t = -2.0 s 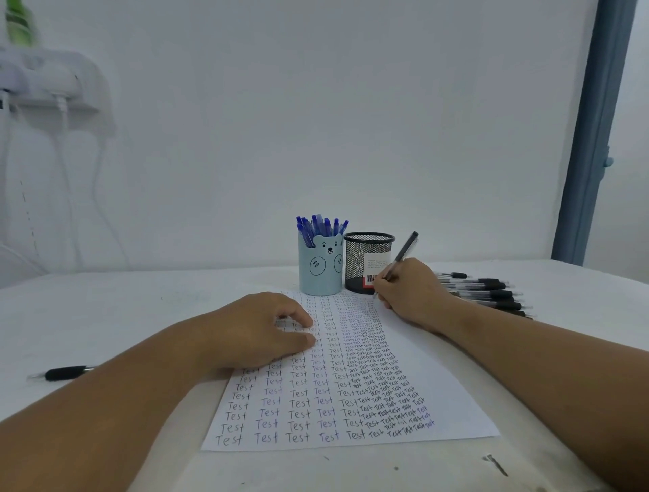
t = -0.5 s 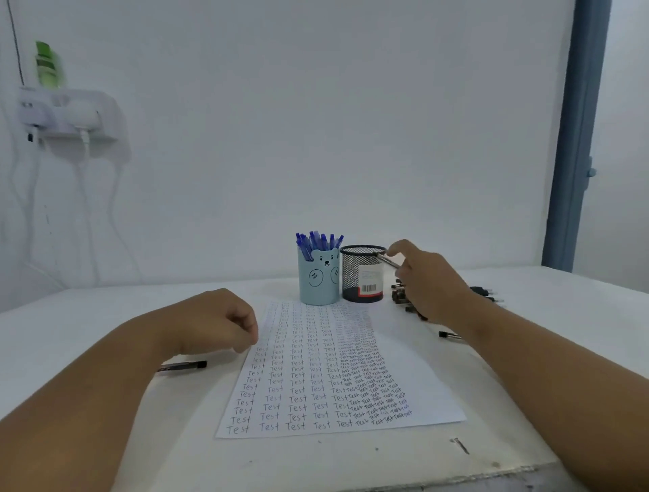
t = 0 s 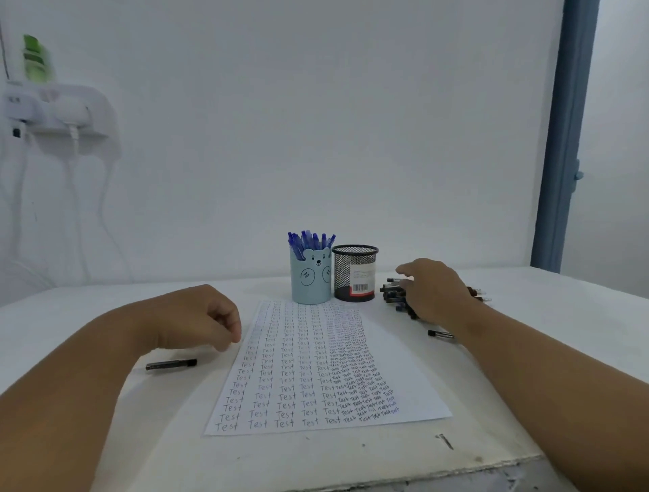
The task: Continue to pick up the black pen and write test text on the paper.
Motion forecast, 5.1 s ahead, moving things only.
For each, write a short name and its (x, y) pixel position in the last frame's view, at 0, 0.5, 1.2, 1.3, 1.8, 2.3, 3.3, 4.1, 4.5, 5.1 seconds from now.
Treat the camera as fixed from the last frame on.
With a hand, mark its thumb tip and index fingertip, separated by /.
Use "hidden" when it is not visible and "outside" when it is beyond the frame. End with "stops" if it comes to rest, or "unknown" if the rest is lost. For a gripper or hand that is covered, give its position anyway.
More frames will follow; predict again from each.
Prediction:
black pen: (162, 365) (123, 369) (209, 278) (222, 283) (289, 285) (394, 262) (432, 306) (438, 322) stops
left hand: (223, 345)/(235, 346) (194, 376)/(201, 364) (196, 234)/(182, 243) (193, 248)/(177, 250) (256, 258)/(276, 255) (314, 342)/(311, 331) (314, 370)/(313, 336) (311, 376)/(314, 341) stops
right hand: (407, 277)/(400, 270) (303, 335)/(297, 336) (304, 339)/(301, 343) (305, 337)/(299, 336) (307, 308)/(320, 314) (369, 285)/(367, 292) (361, 336)/(401, 350) (385, 377)/(421, 386) (381, 378)/(422, 387) (387, 378)/(425, 386)

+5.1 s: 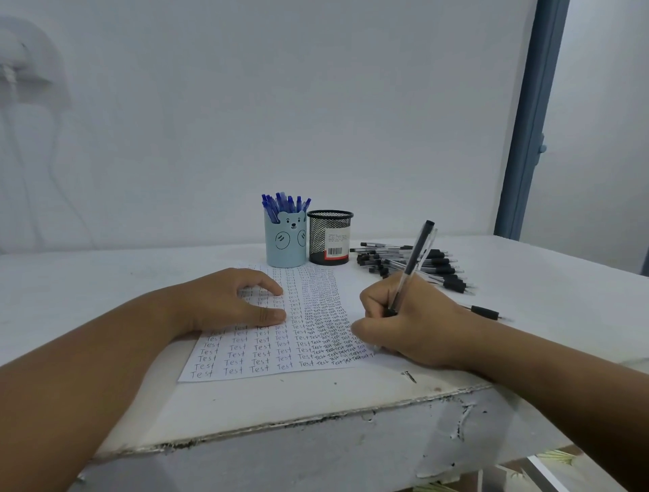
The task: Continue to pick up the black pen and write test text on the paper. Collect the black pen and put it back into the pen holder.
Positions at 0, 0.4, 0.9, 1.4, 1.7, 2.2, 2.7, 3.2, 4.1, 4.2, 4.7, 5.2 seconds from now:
black pen: (408, 271) (410, 270) (409, 269) (408, 269) (419, 255) (322, 237) (349, 253) (404, 260) hidden hidden hidden hidden
black pen: (475, 309) (475, 309) (475, 309) (475, 309) (475, 309) (475, 309) (475, 309) (475, 309) (470, 280) (469, 277) (467, 262) (489, 259)
left hand: (289, 326)/(289, 302) (284, 328)/(289, 302) (282, 329)/(288, 302) (285, 323)/(287, 298) (290, 323)/(286, 299) (285, 320)/(284, 297) (285, 319)/(288, 294) (284, 315)/(287, 297) (288, 314)/(287, 294) (293, 311)/(284, 295) (351, 245)/(342, 207) (354, 231)/(336, 223)
right hand: (358, 327)/(393, 331) (362, 326)/(396, 329) (365, 324)/(398, 325) (367, 325)/(398, 326) (370, 252)/(398, 311) (324, 241)/(330, 262) (343, 257)/(340, 257) (414, 260)/(403, 258) (398, 297)/(401, 287) (399, 293)/(400, 287) (388, 268)/(402, 280) (386, 261)/(399, 269)

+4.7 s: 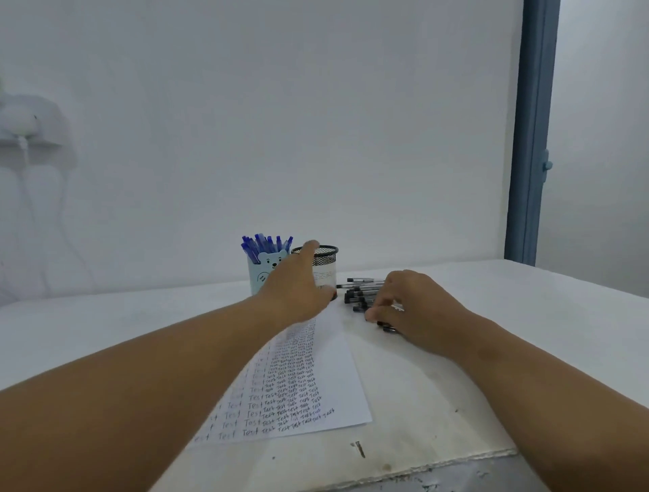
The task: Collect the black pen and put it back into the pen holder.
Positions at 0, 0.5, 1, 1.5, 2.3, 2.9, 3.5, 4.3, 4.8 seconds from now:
black pen: (389, 329) (420, 324) hidden hidden hidden hidden hidden hidden hidden
black mesh pen holder: (317, 272) (325, 274) (317, 277) (292, 315) (285, 318) stops
bunch of black pens: hidden hidden hidden hidden (402, 320) (397, 320) (383, 252) (301, 241) (300, 265)
left hand: (330, 284)/(321, 245) (336, 268)/(317, 260) (337, 293)/(300, 266) (299, 316)/(283, 267) (290, 334)/(289, 290) (289, 335)/(290, 291) (295, 333)/(292, 290) (293, 333)/(288, 285) (293, 331)/(285, 282)
right hand: (365, 309)/(382, 321) (363, 302)/(378, 309) (334, 305)/(342, 268) (312, 325)/(317, 295) (400, 330)/(394, 315) (392, 333)/(407, 329) (367, 253)/(367, 245) (284, 238)/(287, 228) (271, 256)/(309, 214)

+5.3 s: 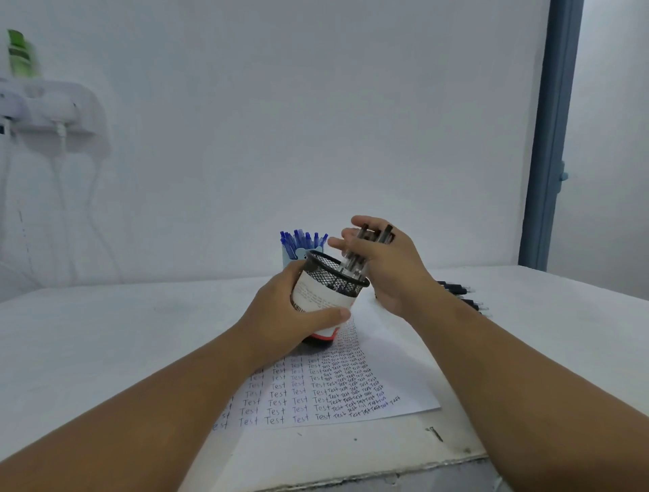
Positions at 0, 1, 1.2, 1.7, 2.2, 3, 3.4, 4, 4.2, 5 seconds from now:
bunch of black pens: (359, 256) (354, 277) (355, 276) (361, 268) (364, 273) (365, 274) (365, 274) (365, 273) (365, 273) (355, 277)
bunch of black pens: hidden hidden hidden (411, 303) (422, 305) (422, 306) (425, 303) (428, 295) (427, 290) (372, 203)
left hand: (349, 311)/(328, 268) (345, 325)/(322, 260) (345, 327)/(323, 260) (341, 319)/(318, 258) (341, 323)/(321, 261) stops
right hand: (340, 244)/(349, 225) (355, 244)/(348, 245) (361, 244)/(353, 241) (411, 216)/(385, 227) (418, 310)/(414, 286) (419, 316)/(421, 309) (423, 315)/(419, 301) (421, 304)/(423, 300) (424, 297)/(424, 292) (358, 189)/(365, 188)

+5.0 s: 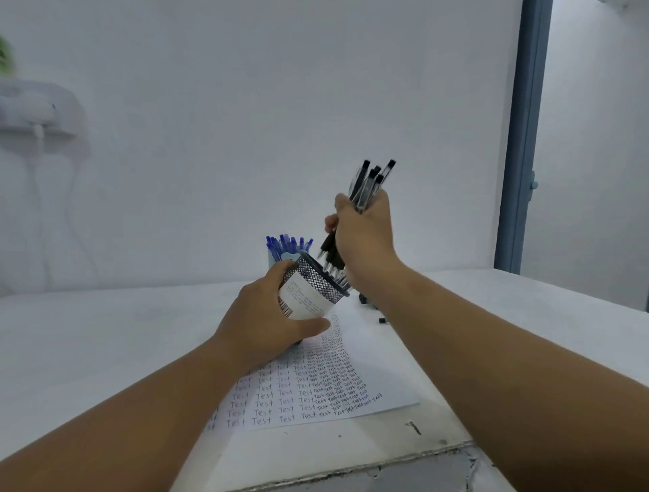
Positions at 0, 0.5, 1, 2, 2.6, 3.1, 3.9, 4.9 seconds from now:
bunch of black pens: (355, 211) (355, 220) (364, 223) (343, 261) (344, 268) (344, 267) (343, 270) (346, 274)
right hand: (342, 197)/(349, 195) (333, 192)/(369, 190) (354, 190)/(384, 184) (319, 243)/(345, 233) (335, 253)/(345, 238) (340, 250)/(346, 231) (383, 226)/(370, 237) (385, 318)/(393, 310)

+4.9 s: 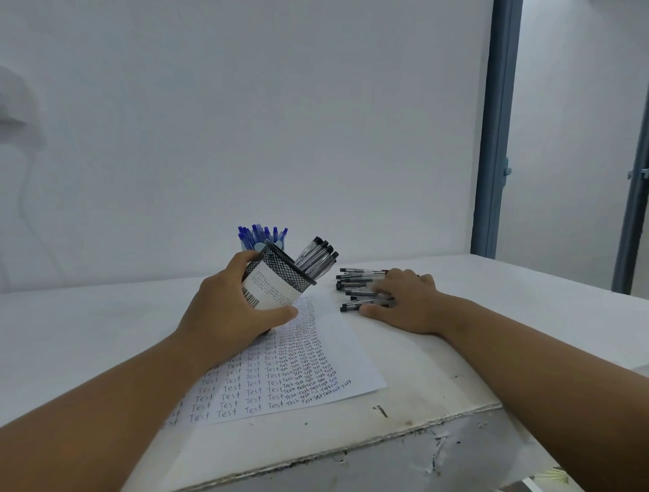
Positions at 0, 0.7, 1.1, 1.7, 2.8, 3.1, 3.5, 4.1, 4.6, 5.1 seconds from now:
bunch of black pens: (377, 301) (377, 292) (399, 247) (415, 253) (403, 268) (396, 245) (319, 182) (306, 203) (297, 224) (287, 243)
right hand: (360, 305)/(369, 297) (360, 309)/(381, 303) (389, 244)/(386, 240) (392, 243)/(399, 246) (377, 250)/(386, 260) (377, 224)/(379, 224) (307, 154)/(313, 166) (284, 180)/(330, 169) (308, 181)/(312, 169) (317, 206)/(306, 211)

